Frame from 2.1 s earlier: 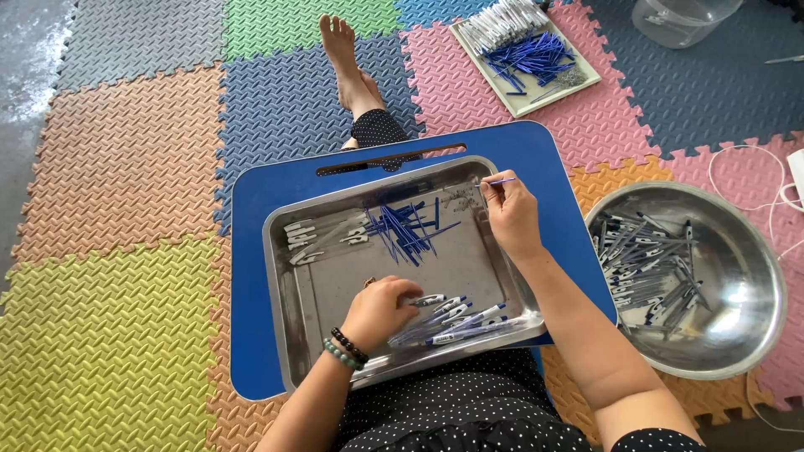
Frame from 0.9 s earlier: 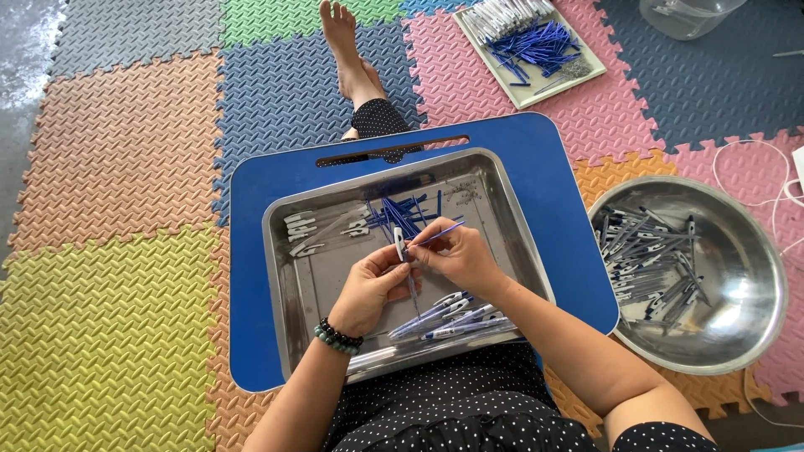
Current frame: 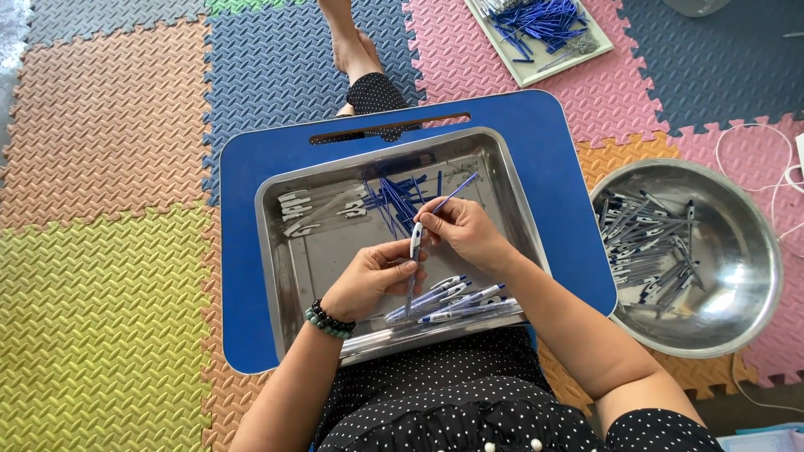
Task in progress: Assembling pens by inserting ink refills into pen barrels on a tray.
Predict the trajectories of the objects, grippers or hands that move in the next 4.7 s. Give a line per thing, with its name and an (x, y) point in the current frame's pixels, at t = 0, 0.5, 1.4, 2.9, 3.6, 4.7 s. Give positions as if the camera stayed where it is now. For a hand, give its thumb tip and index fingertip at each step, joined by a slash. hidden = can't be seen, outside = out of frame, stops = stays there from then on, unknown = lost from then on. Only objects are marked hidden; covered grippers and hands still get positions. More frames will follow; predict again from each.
clear pen with white clip: (413, 261) (407, 256) (404, 252) (406, 252) (411, 268) (379, 268)
thin blue ink refill: (452, 195) (462, 195) (442, 223) hidden (433, 200) (429, 213)
left hand: (413, 264)/(420, 242) (407, 254)/(411, 230) (404, 252)/(407, 225) (407, 251)/(409, 225) (413, 264)/(418, 239) (384, 242)/(389, 240)
right hand: (421, 217)/(416, 220) (427, 214)/(425, 210) (413, 239)/(412, 230) (413, 193)/(410, 198) (434, 175)/(431, 180) (431, 206)/(418, 207)

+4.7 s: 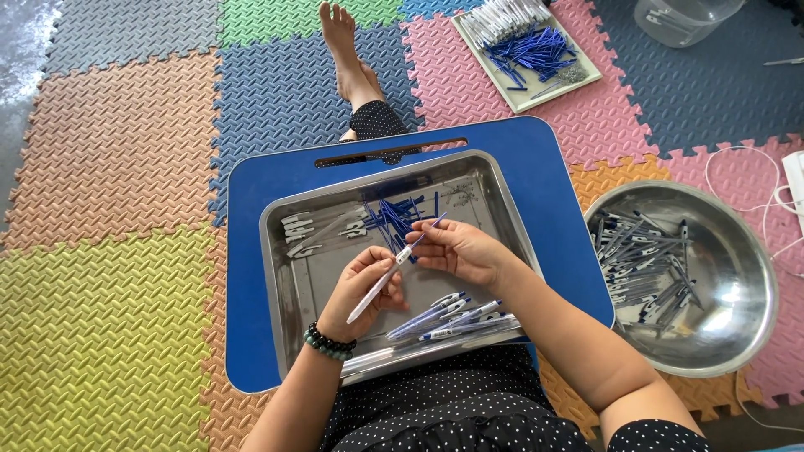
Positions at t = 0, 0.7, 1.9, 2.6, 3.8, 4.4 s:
clear pen with white clip: (379, 285) (332, 210) hidden hidden hidden hidden
clear pen with white clip: hidden hidden hidden (431, 300) (401, 275) (402, 273)
thin blue ink refill: (427, 231) (489, 184) (489, 182) (466, 182) (433, 253) (433, 263)
left hand: (384, 260)/(388, 258) (312, 225)/(308, 221) (431, 320)/(425, 310) (420, 312)/(428, 295) (405, 272)/(399, 246) (405, 270)/(395, 246)
right hand: (429, 224)/(416, 225) (474, 188)/(476, 189) (478, 182)/(475, 184) (449, 193)/(448, 191) (405, 264)/(410, 259) (404, 266)/(411, 266)

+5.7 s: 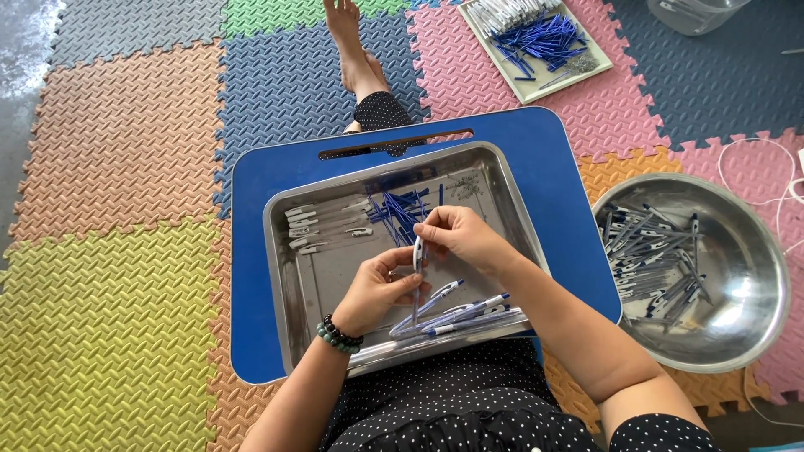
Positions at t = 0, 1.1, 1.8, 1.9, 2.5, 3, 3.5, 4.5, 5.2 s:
clear pen with white clip: (417, 276) (417, 289) (414, 285) (415, 284) (391, 268) (356, 251) (336, 215) hidden hidden
thin blue ink refill: hidden (448, 230) (439, 242) (438, 244) (430, 255) (458, 208) (489, 158) (471, 185) (441, 232)
left hand: (419, 277)/(419, 250) (420, 289)/(425, 261) (415, 282)/(419, 256) (416, 281)/(422, 255) (392, 253)/(404, 251) (356, 235)/(366, 234) (323, 223)/(312, 211) (397, 258)/(399, 235) (398, 260)/(402, 236)
right hand: (416, 228)/(421, 236) (461, 177)/(453, 184) (430, 199)/(424, 197) (427, 202)/(412, 220) (422, 227)/(417, 239) (438, 212)/(436, 205) (493, 158)/(486, 159) (445, 199)/(452, 195) (407, 252)/(412, 245)

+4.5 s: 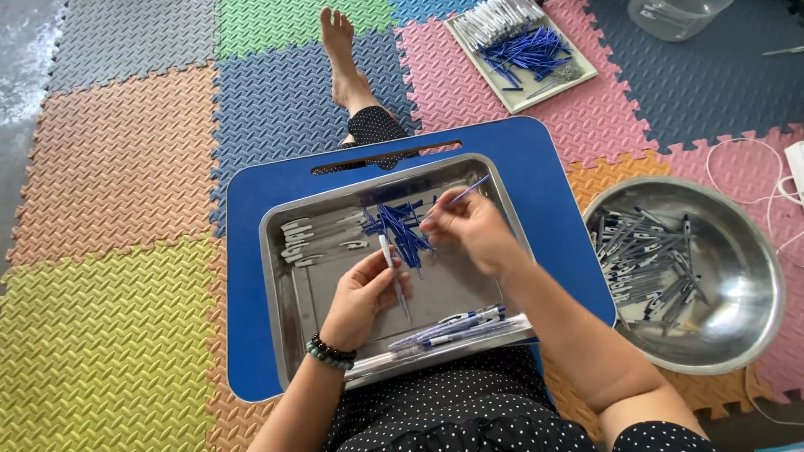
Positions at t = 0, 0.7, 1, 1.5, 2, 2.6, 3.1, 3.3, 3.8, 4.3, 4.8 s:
clear pen with white clip: (394, 276) (398, 274) (399, 274) (398, 273) (396, 279) (410, 285) (411, 288) (412, 291) (402, 301) (381, 299) (385, 300)
thin blue ink refill: (461, 196) (433, 243) (431, 249) (428, 272) hidden hidden hidden hidden hidden (445, 254) (423, 234)
left hand: (391, 269)/(393, 247) (392, 272)/(396, 248) (396, 271)/(397, 247) (396, 270)/(396, 247) (391, 274)/(393, 249) (408, 285)/(414, 263) (408, 286)/(415, 265) (410, 296)/(419, 273) (396, 281)/(401, 252) (384, 275)/(397, 263) (385, 275)/(397, 265)
right hand: (435, 210)/(443, 206) (400, 263)/(405, 257) (400, 269)/(401, 260) (399, 269)/(398, 267) (426, 257)/(428, 206) (418, 221)/(421, 232) (418, 230)/(415, 237) (438, 209)/(425, 208) (424, 218)/(420, 217) (434, 215)/(418, 227) (424, 234)/(416, 237)

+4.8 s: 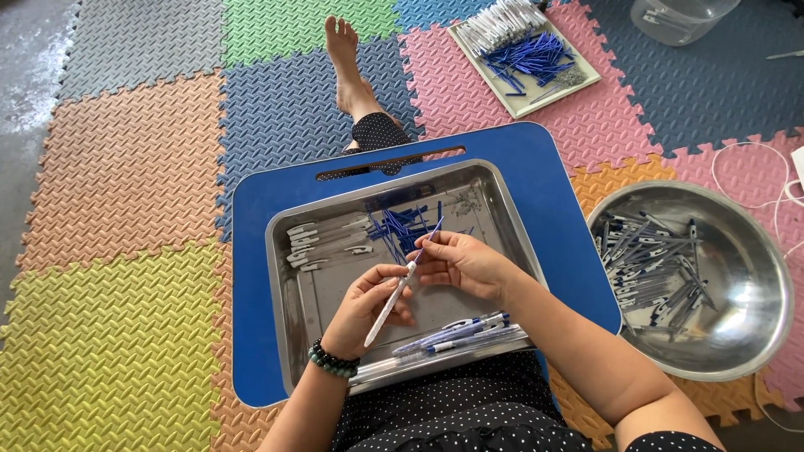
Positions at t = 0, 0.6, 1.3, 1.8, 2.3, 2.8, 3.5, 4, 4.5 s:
clear pen with white clip: (389, 305) (346, 223) hidden hidden hidden hidden hidden hidden hidden
clear pen with white clip: hidden hidden hidden hidden (447, 325) (401, 275) stops
thin blue ink refill: (427, 240) (489, 181) (461, 242) (452, 242) (442, 243) (431, 244) (436, 255) (431, 279) hidden
thin blue ink refill: (456, 271) (456, 271) (468, 277) (425, 266) hidden hidden hidden hidden hidden
left hand: (390, 281)/(402, 270) (332, 234)/(342, 220) (441, 333)/(440, 320) (445, 342)/(445, 331) (442, 330)/(442, 328) (400, 281)/(398, 256) stops
right hand: (428, 239)/(420, 243) (480, 187)/(480, 187) (479, 253)/(479, 248) (442, 253)/(442, 248) (450, 253)/(452, 245) (412, 257)/(411, 250) (408, 276)/(409, 266) (410, 280)/(406, 272) (414, 276)/(432, 216)

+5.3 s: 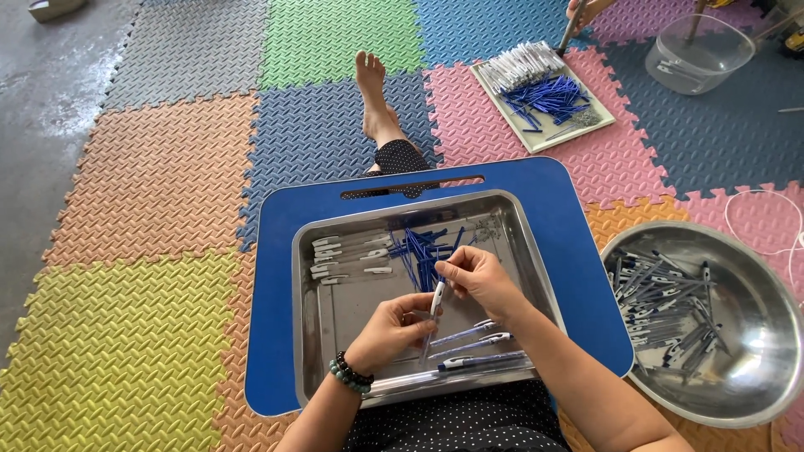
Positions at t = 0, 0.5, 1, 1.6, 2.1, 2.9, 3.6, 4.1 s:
clear pen with white clip: (432, 315) (428, 328) (423, 326) (402, 318) (395, 308) hidden hidden hidden
clear pen with white clip: (462, 331) (462, 331) (462, 331) (462, 331) (462, 331) (462, 331) (454, 307) (422, 291)
thin blue ink refill: hidden hidden hidden (439, 276) (441, 279) (501, 210) (512, 217) (457, 261)
left hand: (436, 328)/(442, 304) (428, 330)/(435, 303) (423, 325)/(424, 279) (406, 298)/(419, 298) (398, 290)/(414, 290) (381, 269)/(376, 254) (437, 328)/(445, 314) (417, 306)/(414, 270)
right hand: (441, 268)/(451, 272) (466, 234)/(456, 236) (445, 255)/(441, 256) (443, 267)/(444, 272) (437, 286)/(441, 273) (490, 216)/(500, 219) (512, 211)/(502, 219) (426, 278)/(432, 271)

